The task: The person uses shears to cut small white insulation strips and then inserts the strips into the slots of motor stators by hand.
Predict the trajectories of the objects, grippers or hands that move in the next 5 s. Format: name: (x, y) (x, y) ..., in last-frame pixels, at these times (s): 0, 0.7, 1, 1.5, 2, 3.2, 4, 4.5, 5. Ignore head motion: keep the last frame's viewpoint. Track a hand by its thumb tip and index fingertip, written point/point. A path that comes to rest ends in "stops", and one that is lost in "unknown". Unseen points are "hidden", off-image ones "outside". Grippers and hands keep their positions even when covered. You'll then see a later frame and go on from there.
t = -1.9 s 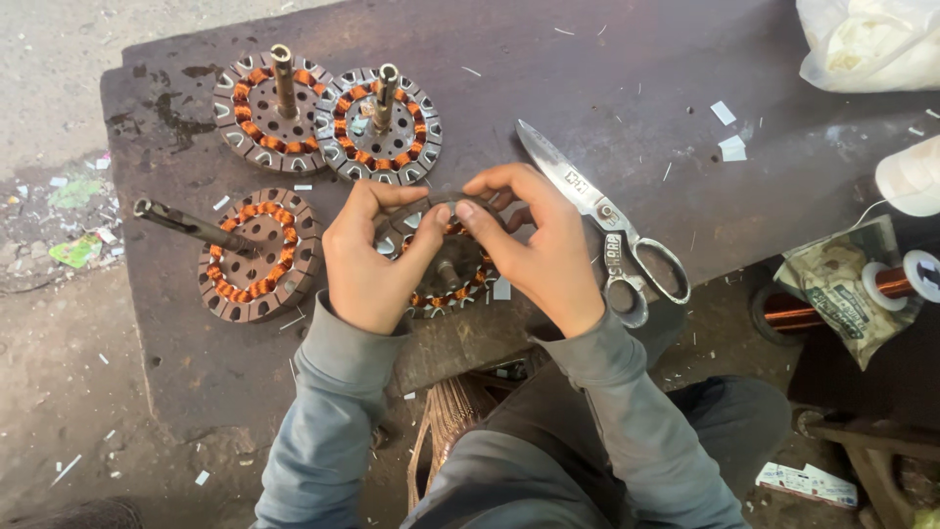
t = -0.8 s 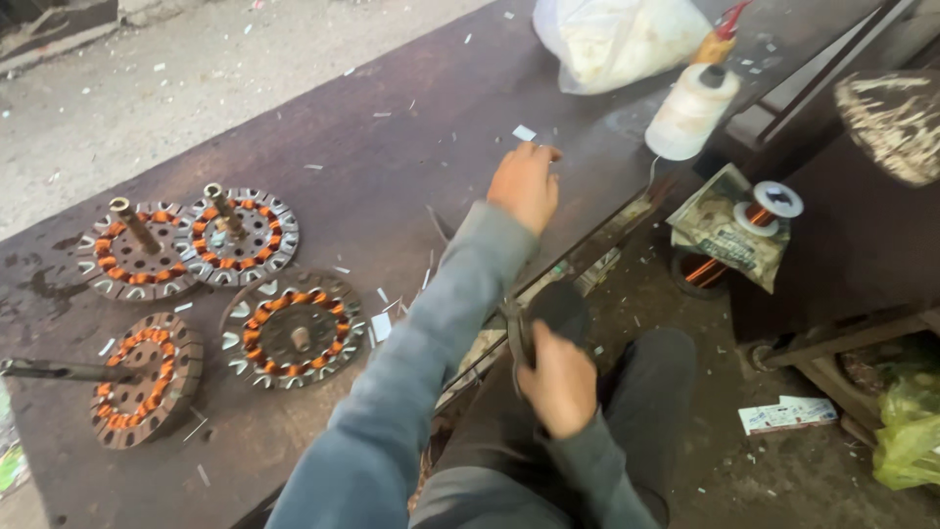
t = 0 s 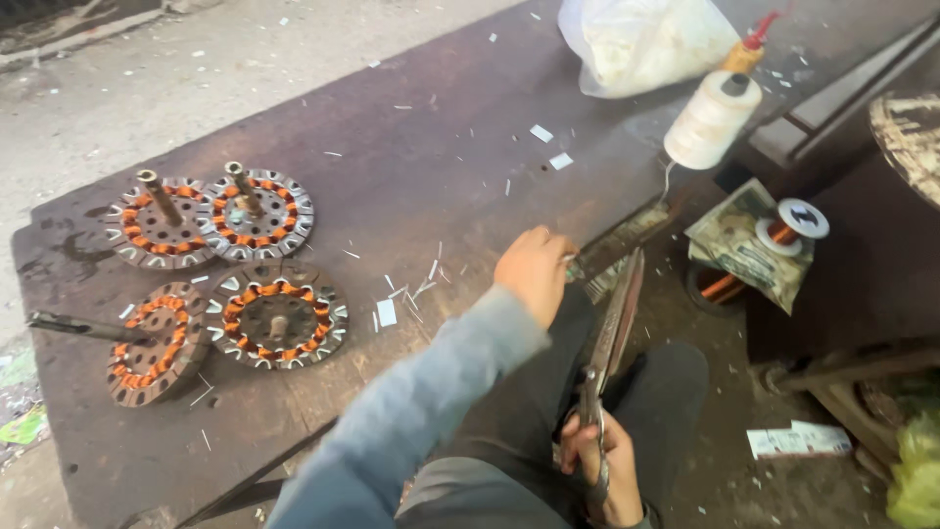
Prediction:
large metal shears: (595, 379) (485, 369) (489, 371) (502, 304) (479, 281) (461, 390) (455, 402) (466, 393) (466, 400)
small white insulation strip: hidden (449, 291) (454, 290) (451, 286) (461, 300) (407, 283) (411, 300) (439, 299) (400, 278)
left hand: (562, 262)/(573, 252) (454, 298)/(454, 285) (459, 301)/(457, 288) (446, 299)/(443, 281) (456, 309)/(452, 302) (413, 290)/(407, 274) (406, 295)/(400, 272) (441, 317)/(436, 286) (397, 288)/(380, 262)
right hand: (583, 428)/(565, 430) (454, 402)/(484, 400) (468, 393)/(488, 397) (493, 362)/(519, 361) (493, 327)/(494, 312) (475, 453)/(469, 444) (473, 494)/(461, 460) (446, 464)/(478, 461) (450, 463)/(455, 455)

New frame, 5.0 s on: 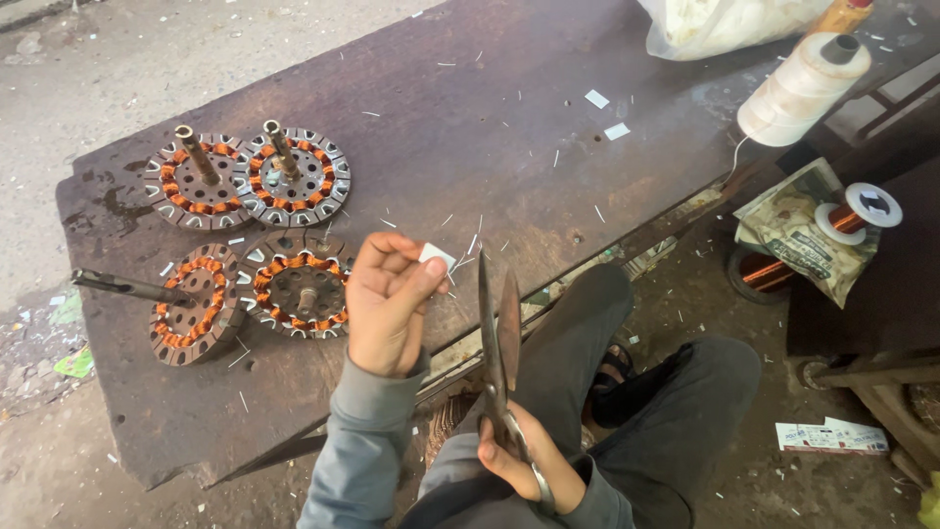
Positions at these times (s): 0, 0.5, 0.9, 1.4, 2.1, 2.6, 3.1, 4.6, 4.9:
large metal shears: (498, 385) (493, 391) (500, 380) (514, 338) (508, 195) stops
copper-wound motor stator: (305, 288) (305, 288) (305, 288) (305, 288) (305, 288) (305, 288) (305, 288) (409, 278) (457, 275)
small white insulation strip: (436, 257) (467, 265) (480, 290) (423, 254) (490, 271) (502, 276) (516, 295) (491, 293) (474, 232)
left hand: (433, 267)/(416, 239) (464, 283)/(449, 266) (476, 289)/(465, 273) (414, 259)/(403, 251) (480, 285)/(480, 264) (493, 290)/(492, 279) (509, 308)/(508, 300) (421, 256)/(396, 235) (465, 255)/(439, 229)
right hand: (479, 448)/(484, 439) (476, 456)/(488, 450) (487, 461)/(498, 443) (500, 392)/(538, 404) (510, 279)/(504, 263) (518, 294)/(519, 274) (528, 304)/(525, 284) (495, 308)/(503, 294) (475, 243)/(485, 236)

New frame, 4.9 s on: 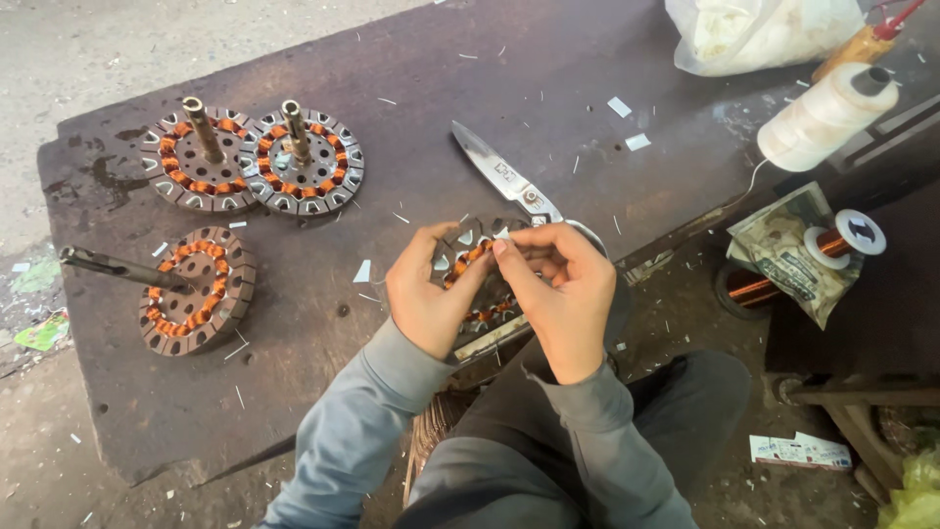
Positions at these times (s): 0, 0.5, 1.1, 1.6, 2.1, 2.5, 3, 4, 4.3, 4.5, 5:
copper-wound motor stator: (477, 276) (466, 279) (480, 283) (477, 290) (476, 292) (481, 298) (498, 323) (461, 269) (455, 270) (443, 281) (422, 276)
small white insulation strip: (501, 234) (490, 242) (512, 273) (490, 283) (492, 291) (494, 283) (514, 319) hidden hidden hidden hidden
small white insulation strip: (637, 141) (637, 141) (637, 141) (637, 141) (637, 141) (637, 141) (637, 141) (637, 141) (637, 141) (637, 141) (645, 223)
left hand: (486, 256)/(462, 227) (480, 272)/(456, 240) (485, 294)/(470, 259) (480, 302)/(469, 260) (480, 322)/(468, 265) (488, 315)/(474, 278) (505, 351)/(489, 313) (452, 231)/(440, 216) (440, 240)/(423, 218) (436, 268)/(394, 225) (427, 272)/(375, 221)
right hand: (501, 245)/(512, 239) (491, 249)/(502, 237) (498, 293)/(531, 238) (503, 289)/(509, 246) (503, 295)/(514, 254) (507, 303)/(518, 269) (522, 329)/(535, 302) (467, 223)/(471, 200) (580, 182)/(577, 159) (639, 166)/(629, 141) (658, 252)/(643, 224)

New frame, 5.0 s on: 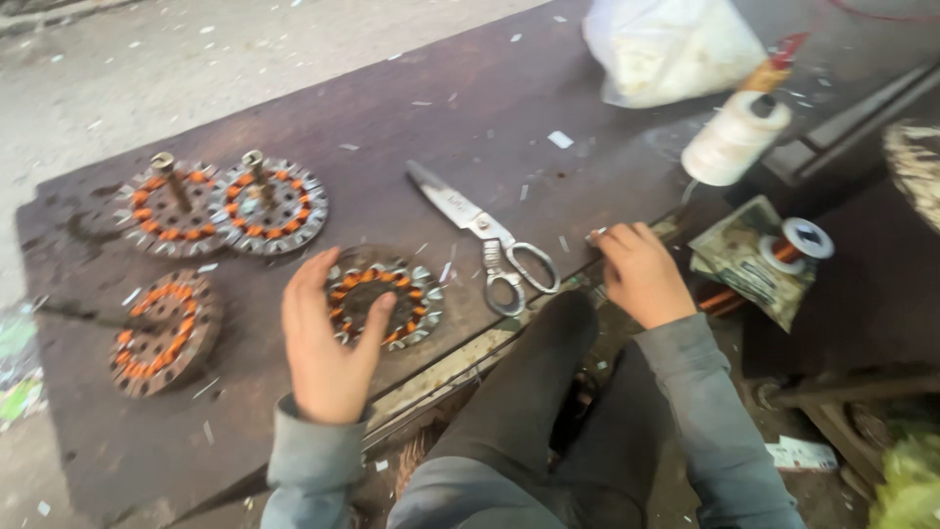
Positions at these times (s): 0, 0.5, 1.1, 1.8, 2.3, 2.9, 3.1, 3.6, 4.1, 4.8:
large metal shears: (485, 226) (485, 226) (485, 226) (516, 254) (510, 337) (481, 339) (479, 339) (463, 350) (486, 339) (552, 316)
copper-wound motor stator: (379, 300) (357, 288) stops
small white insulation strip: (596, 234) (476, 276) (449, 277) (418, 279) (445, 274) (433, 280) (429, 281) (398, 282) (427, 300) (461, 293)
left hand: (383, 296)/(328, 252) (377, 294)/(332, 259) (405, 309)/(405, 291) (429, 285)/(424, 266) (448, 279)/(443, 264) (423, 294)/(420, 278) (424, 300)/(419, 282) (393, 301)/(387, 285) (430, 312)/(423, 301) (477, 304)/(470, 292)
right hand: (611, 260)/(594, 235) (486, 289)/(484, 274) (462, 287)/(463, 266) (512, 312)/(534, 297) (510, 385)/(509, 374) (468, 416)/(488, 375) (470, 395)/(496, 382) (473, 404)/(498, 402) (476, 373)/(496, 379) (504, 355)/(516, 351)

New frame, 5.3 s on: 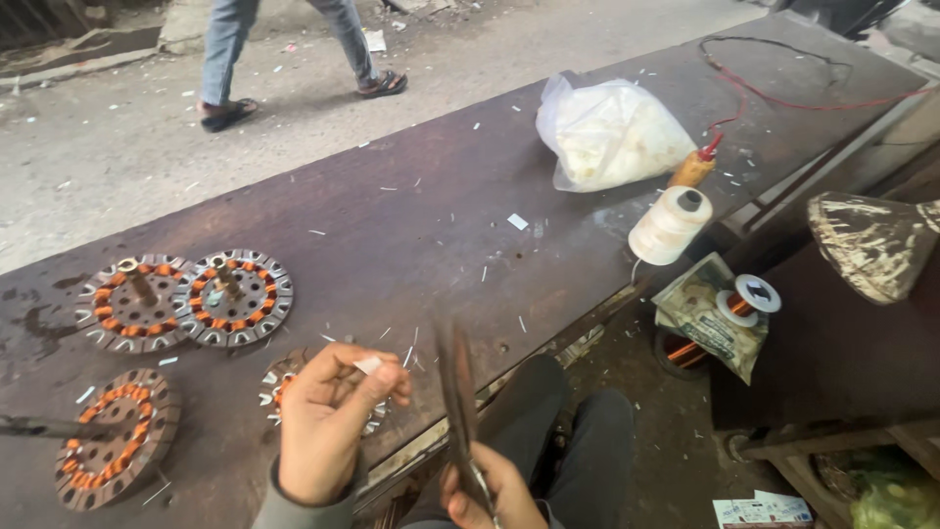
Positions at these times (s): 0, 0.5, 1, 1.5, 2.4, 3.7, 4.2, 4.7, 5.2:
large metal shears: (461, 438) (436, 469) (429, 453) (444, 442) (438, 461) outside outside (427, 505) (405, 515)
small white insulation strip: (367, 364) (378, 334) (385, 335) (421, 330) (405, 344) (402, 482) (385, 476) (377, 467) (336, 466)
left hand: (384, 373)/(385, 365) (377, 343)/(363, 318) (377, 343)/(364, 316) (419, 344)/(406, 315) (400, 356)/(389, 326) (395, 489)/(389, 458) (378, 482)/(371, 456) (375, 485)/(367, 458) (332, 476)/(325, 433)
right hand: (449, 507)/(450, 486) (438, 492)/(425, 491) (430, 499)/(440, 497) (452, 478)/(431, 475) (420, 510)/(425, 486) outside/(414, 523) outside outside/(451, 521) outside/(418, 516)

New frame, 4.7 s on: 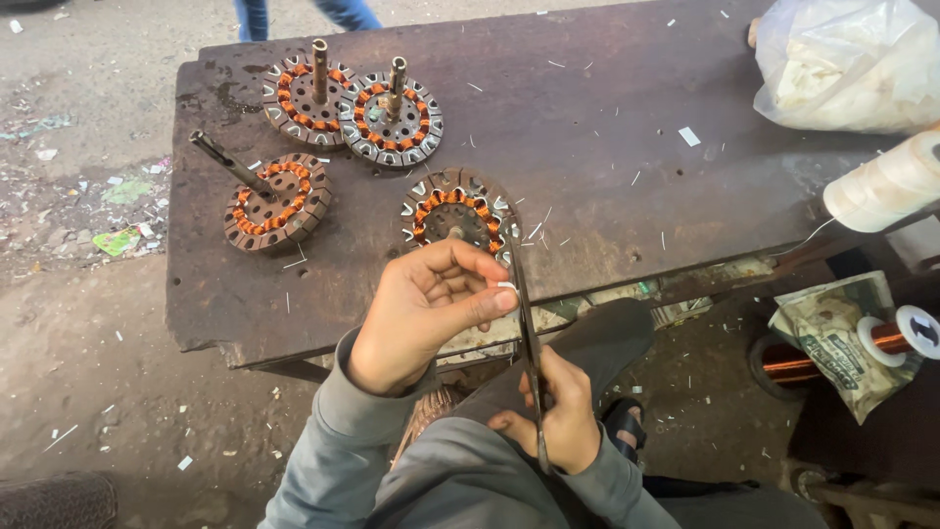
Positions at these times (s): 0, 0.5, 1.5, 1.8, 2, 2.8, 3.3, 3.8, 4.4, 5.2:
large metal shears: (530, 350) (506, 350) (422, 366) (409, 367) (412, 373) (409, 383) (453, 406) (697, 192) (618, 190) (618, 190)
small white insulation strip: (507, 287) (473, 268) (369, 263) (360, 267) (384, 268) (366, 288) (324, 274) (359, 278) (455, 281) (473, 298)
left hand: (503, 299)/(499, 277) (468, 275)/(471, 236) (366, 270)/(359, 259) (367, 274)/(364, 256) (382, 275)/(385, 263) (364, 292)/(364, 277) (318, 275)/(316, 267) (353, 284)/(352, 264) (442, 297)/(441, 280) (462, 309)/(461, 308)
right hand: (483, 426)/(531, 387) (480, 439)/(499, 372) (409, 410)/(419, 403) (400, 419)/(406, 407) (389, 428)/(399, 419) (385, 421)/(412, 416) (427, 420)/(458, 427) (663, 238)/(684, 245) (544, 289)/(542, 272) (485, 302)/(485, 291)

